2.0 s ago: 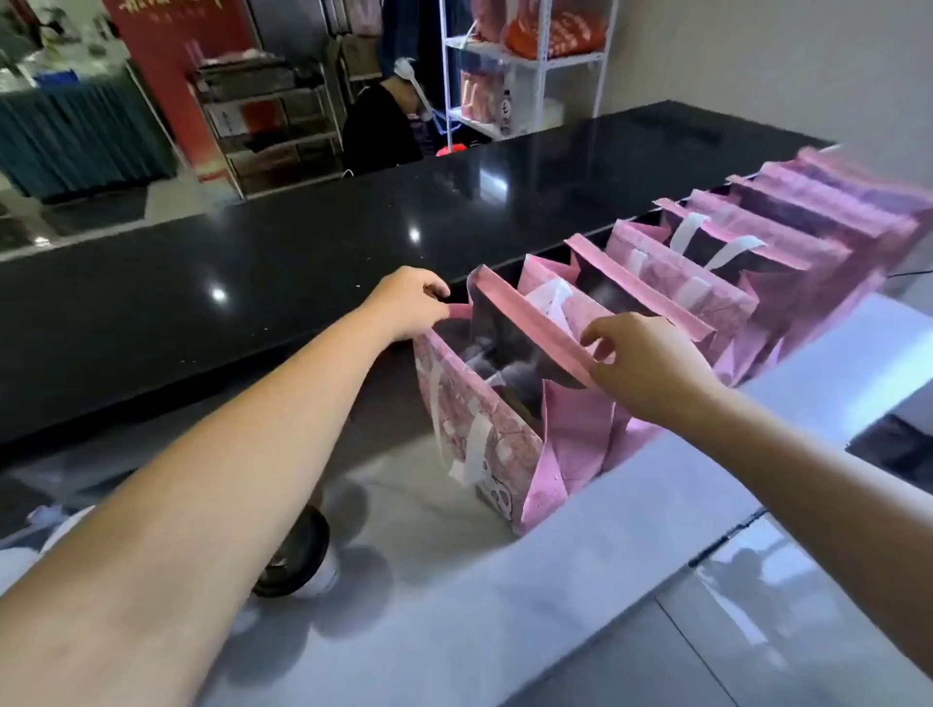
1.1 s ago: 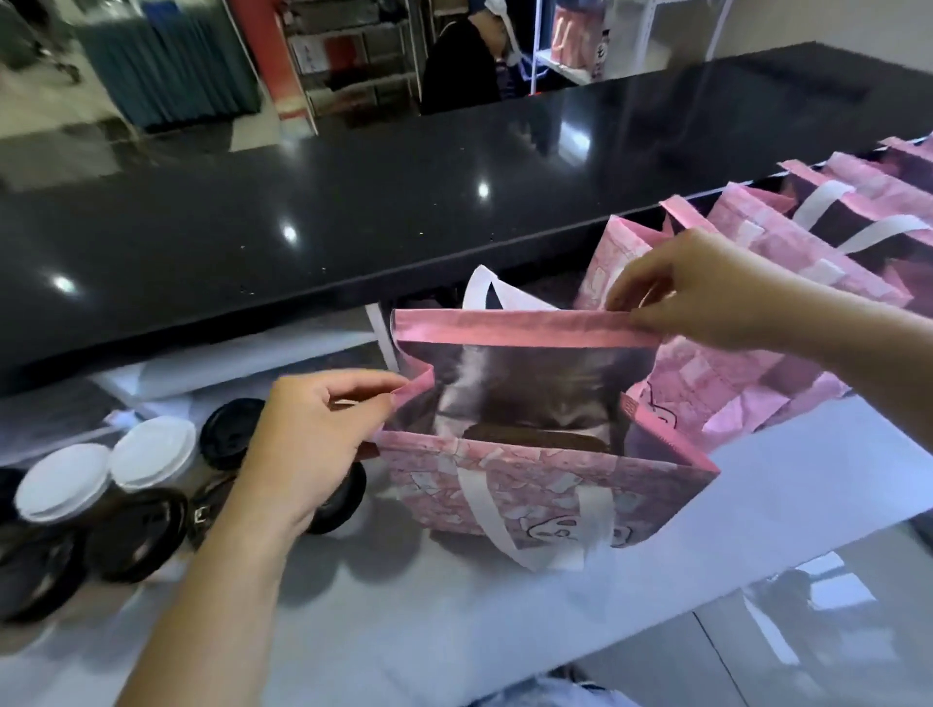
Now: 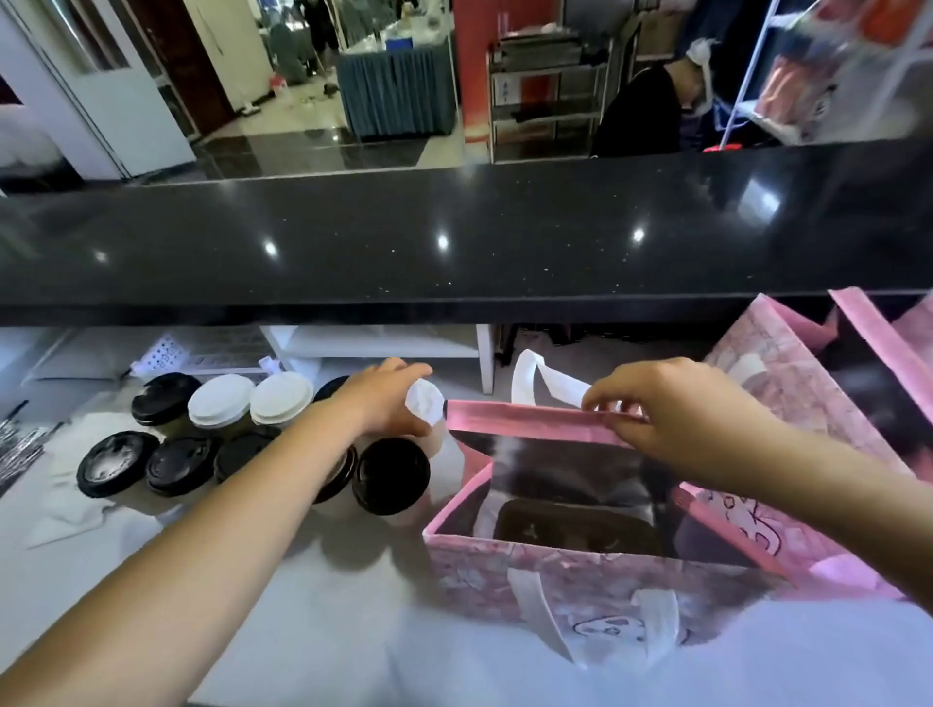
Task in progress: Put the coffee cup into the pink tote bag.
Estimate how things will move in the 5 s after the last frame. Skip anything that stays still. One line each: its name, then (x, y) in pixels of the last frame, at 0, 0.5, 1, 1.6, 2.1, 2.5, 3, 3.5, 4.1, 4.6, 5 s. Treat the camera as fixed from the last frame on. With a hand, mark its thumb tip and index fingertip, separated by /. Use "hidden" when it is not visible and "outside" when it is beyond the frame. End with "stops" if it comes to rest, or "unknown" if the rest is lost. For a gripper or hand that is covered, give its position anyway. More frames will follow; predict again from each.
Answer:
pink patterned tote bag: (590, 532) (585, 523) (544, 515) (544, 515) (544, 515) (544, 515) (544, 515) (481, 455) (547, 471) (560, 478) (572, 481)
brown coffee cup with white lid: (420, 410) (423, 410) (393, 309) (509, 303) (559, 322) (586, 391) (625, 453) (530, 496) (515, 516) (505, 523) (503, 530)
left hand: (433, 434)/(431, 372) (427, 439)/(436, 392) (395, 329)/(400, 226) (481, 386)/(446, 222) (543, 415)/(535, 250) (549, 472)/(599, 323) (470, 463)/(493, 411) (418, 573)/(490, 369) (439, 579)/(495, 376) (423, 566)/(487, 381) (434, 564)/(491, 384)
right hand: (604, 414)/(575, 412) (599, 416)/(583, 408) (506, 377)/(491, 264) (513, 333)/(537, 227) (606, 310)/(618, 207) (592, 421)/(592, 304) (630, 522)/(658, 373) (498, 539)/(515, 425) (522, 528)/(504, 466) (524, 525)/(498, 476) (513, 531)/(491, 480)

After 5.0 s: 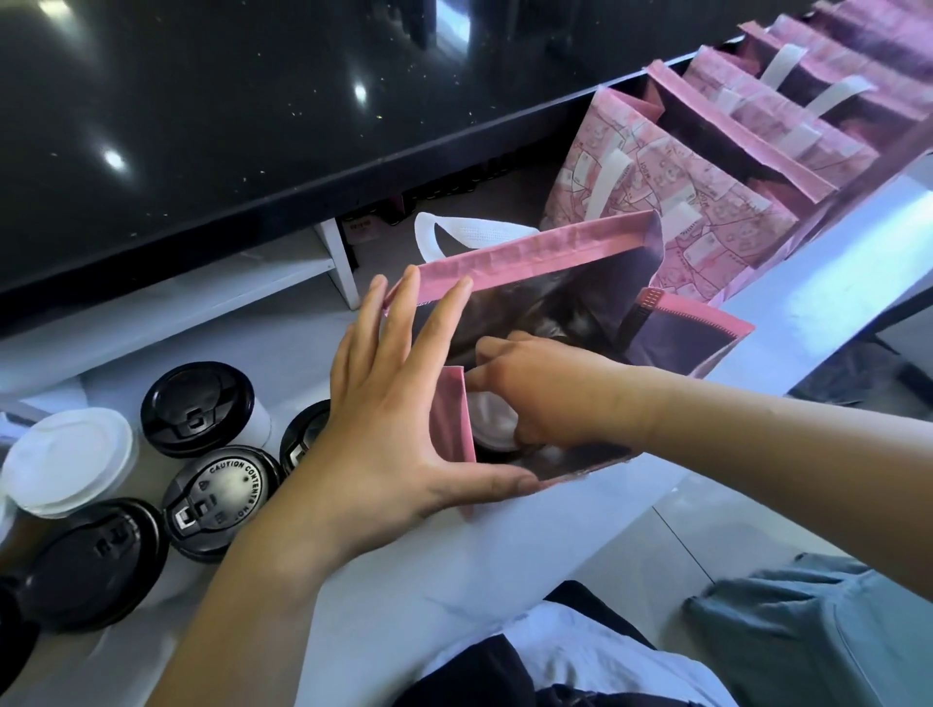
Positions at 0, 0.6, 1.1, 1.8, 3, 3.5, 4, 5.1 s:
pink patterned tote bag: (554, 335) (540, 401) (560, 388) (560, 388) (560, 388) (594, 395) (596, 384) (593, 350)
brown coffee cup with white lid: (493, 423) (515, 393) stops
white coffee cup with black lid: (303, 434) (303, 434) (354, 449) (336, 236) (838, 145) (711, 296) (667, 342) (589, 350)
left hand: (556, 491)/(474, 264) (521, 405)/(492, 289) (397, 475)/(321, 381) (363, 296)/(245, 51) (666, 310)/(675, 136) (670, 441)/(647, 232) (700, 456)/(614, 250) (643, 462)/(570, 230)
right hand: (511, 416)/(454, 385) (526, 357)/(498, 260) (539, 375)/(469, 290) (667, 262)/(543, 137) (870, 173)/(752, 59) (725, 330)/(624, 294) (689, 342)/(631, 324) (609, 363)/(542, 315)

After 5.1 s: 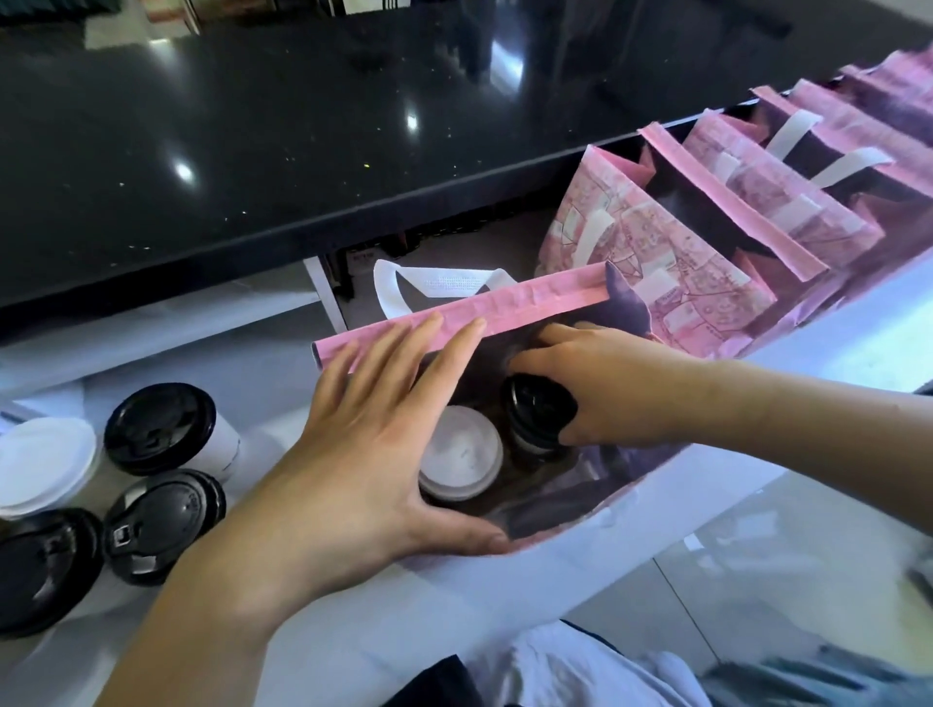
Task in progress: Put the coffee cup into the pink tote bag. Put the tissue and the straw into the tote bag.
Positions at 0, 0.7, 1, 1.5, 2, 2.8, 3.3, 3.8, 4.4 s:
pink patterned tote bag: (510, 423) (517, 417) (534, 472) (514, 421) (514, 421) hidden hidden hidden hidden
white coffee cup with black lid: (538, 413) (533, 431) (555, 423) hidden hidden hidden hidden hidden hidden
left hand: (521, 557)/(483, 303) (506, 544)/(472, 307) (477, 435)/(461, 327) outside/(106, 701) outside outside outside outside outside
right hand: (557, 428)/(496, 371) (557, 450)/(504, 398) (527, 446)/(470, 397) outside/(164, 649) outside outside outside stops

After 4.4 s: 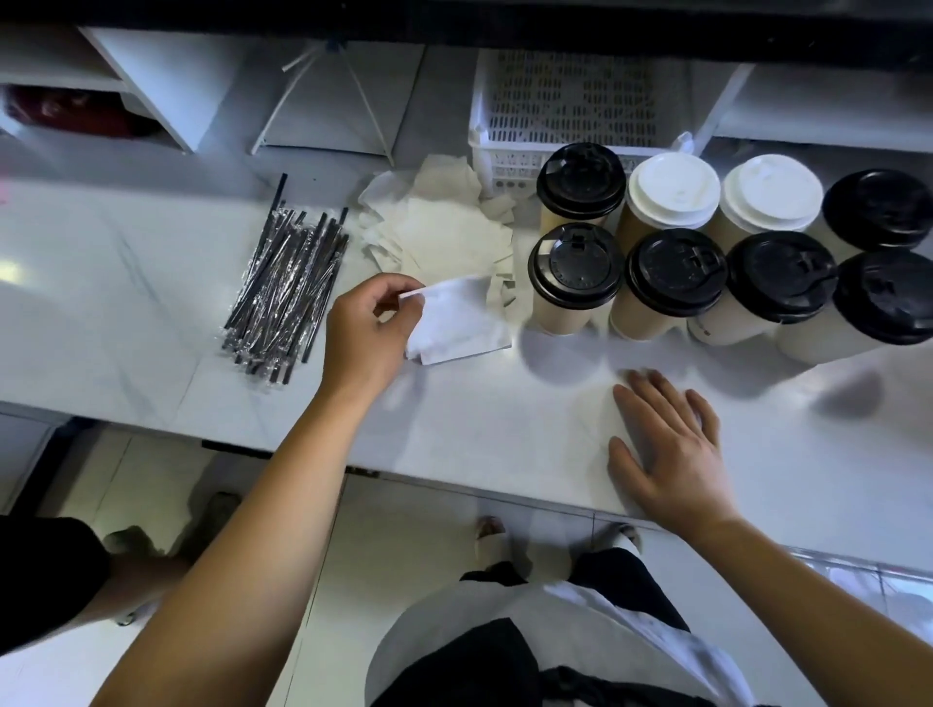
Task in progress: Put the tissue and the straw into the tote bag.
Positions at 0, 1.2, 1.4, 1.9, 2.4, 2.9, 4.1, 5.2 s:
white paper tissue: (455, 315) (639, 347) (662, 354) (613, 315) (656, 227) (724, 249) (619, 412) (475, 399)
white paper tissue: hidden (454, 277) (455, 264) (496, 242) (603, 196) (664, 198) (612, 417) (479, 421)
left hand: (414, 301)/(424, 293) (431, 302)/(418, 264) (420, 293)/(416, 283) (439, 229)/(443, 206) (576, 209)/(570, 179) (621, 196)/(639, 182) (346, 350)/(351, 329) (294, 288)/(303, 257)
right hand: (617, 443)/(620, 392) (670, 344)/(670, 344) (696, 333)/(694, 331) (641, 274)/(628, 271) (689, 170)/(690, 169) (727, 186)/(737, 171) (632, 379)/(616, 371) (504, 413)/(497, 386)

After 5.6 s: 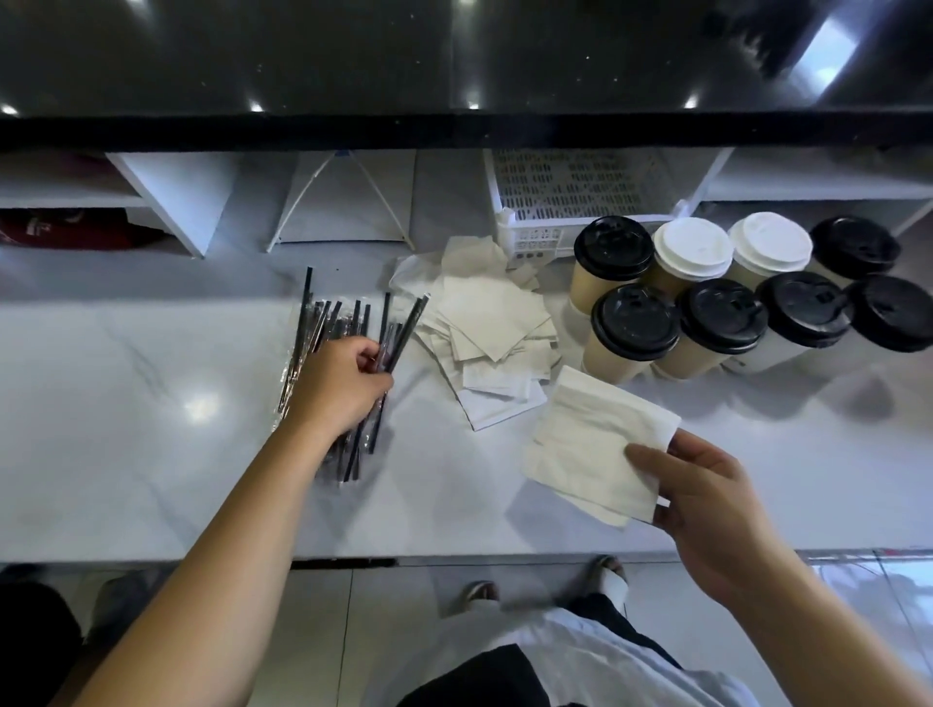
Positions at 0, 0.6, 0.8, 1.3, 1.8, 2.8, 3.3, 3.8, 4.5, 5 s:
white paper tissue: (601, 443) (615, 430) (621, 424) (616, 425) (624, 428) (703, 425) (742, 422) (776, 416) (767, 404) (865, 456)
white paper tissue: (598, 466) (613, 450) (620, 443) (616, 445) (623, 448) (706, 439) (749, 437) (778, 430) (774, 422) (863, 462)
wrapped black straws: (397, 350) (383, 362) (373, 355) (377, 363) (386, 388) (675, 445) (720, 435) (743, 413) (769, 417) (895, 472)
left hand: (386, 379)/(389, 360) (376, 390)/(377, 369) (360, 378)/(359, 380) (365, 388)/(364, 380) (408, 383)/(396, 374) (685, 456)/(683, 450) (680, 433)/(693, 369) (741, 405)/(739, 347) (756, 395)/(686, 287) (779, 409)/(834, 428)
right hand: (631, 452)/(619, 428) (642, 436)/(628, 411) (651, 428)/(636, 405) (647, 428)/(633, 405) (654, 432)/(642, 407) (703, 417)/(692, 410) (741, 406)/(738, 396) (767, 391)/(753, 374) (783, 398)/(764, 375) outside/(908, 428)

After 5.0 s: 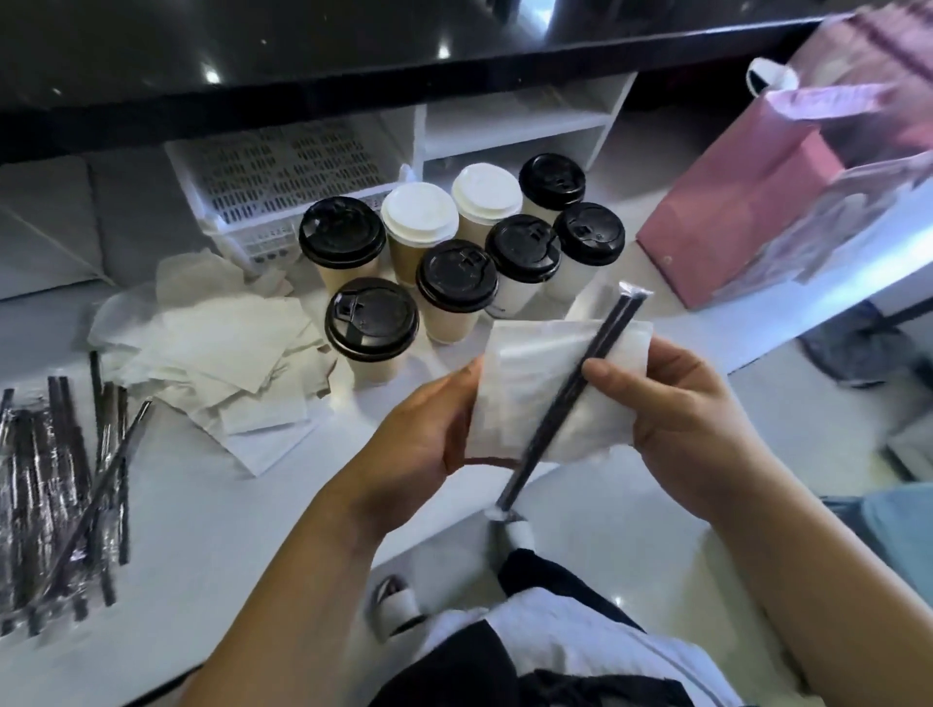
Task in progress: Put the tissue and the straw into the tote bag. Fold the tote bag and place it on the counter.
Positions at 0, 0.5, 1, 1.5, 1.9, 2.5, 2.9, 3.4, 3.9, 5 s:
pink patterned tote bag: (780, 197) (780, 197) (780, 197) (780, 197) (835, 170) (931, 112) (885, 160) outside (922, 176) (886, 173)
white paper tissue: (554, 391) (762, 378) outside outside (909, 91) hidden hidden hidden hidden hidden
white paper tissue: (554, 396) (764, 382) outside outside (910, 94) hidden hidden hidden hidden hidden
wrapped black straws: (571, 399) (743, 370) outside outside (869, 97) hidden hidden hidden hidden hidden
left hand: (488, 369)/(536, 369) (750, 389)/(726, 357) outside (926, 90)/(925, 30) (917, 171)/(861, 57) (850, 129)/(871, 46) (810, 127)/(835, 87) (876, 100)/(869, 107) (897, 121)/(876, 132) (780, 169)/(822, 137)
right hand: (597, 377)/(573, 356) (763, 347)/(750, 340) outside outside (904, 98)/(897, 106) outside outside/(929, 94) outside/(912, 76) (879, 156)/(893, 142) (859, 146)/(882, 119)

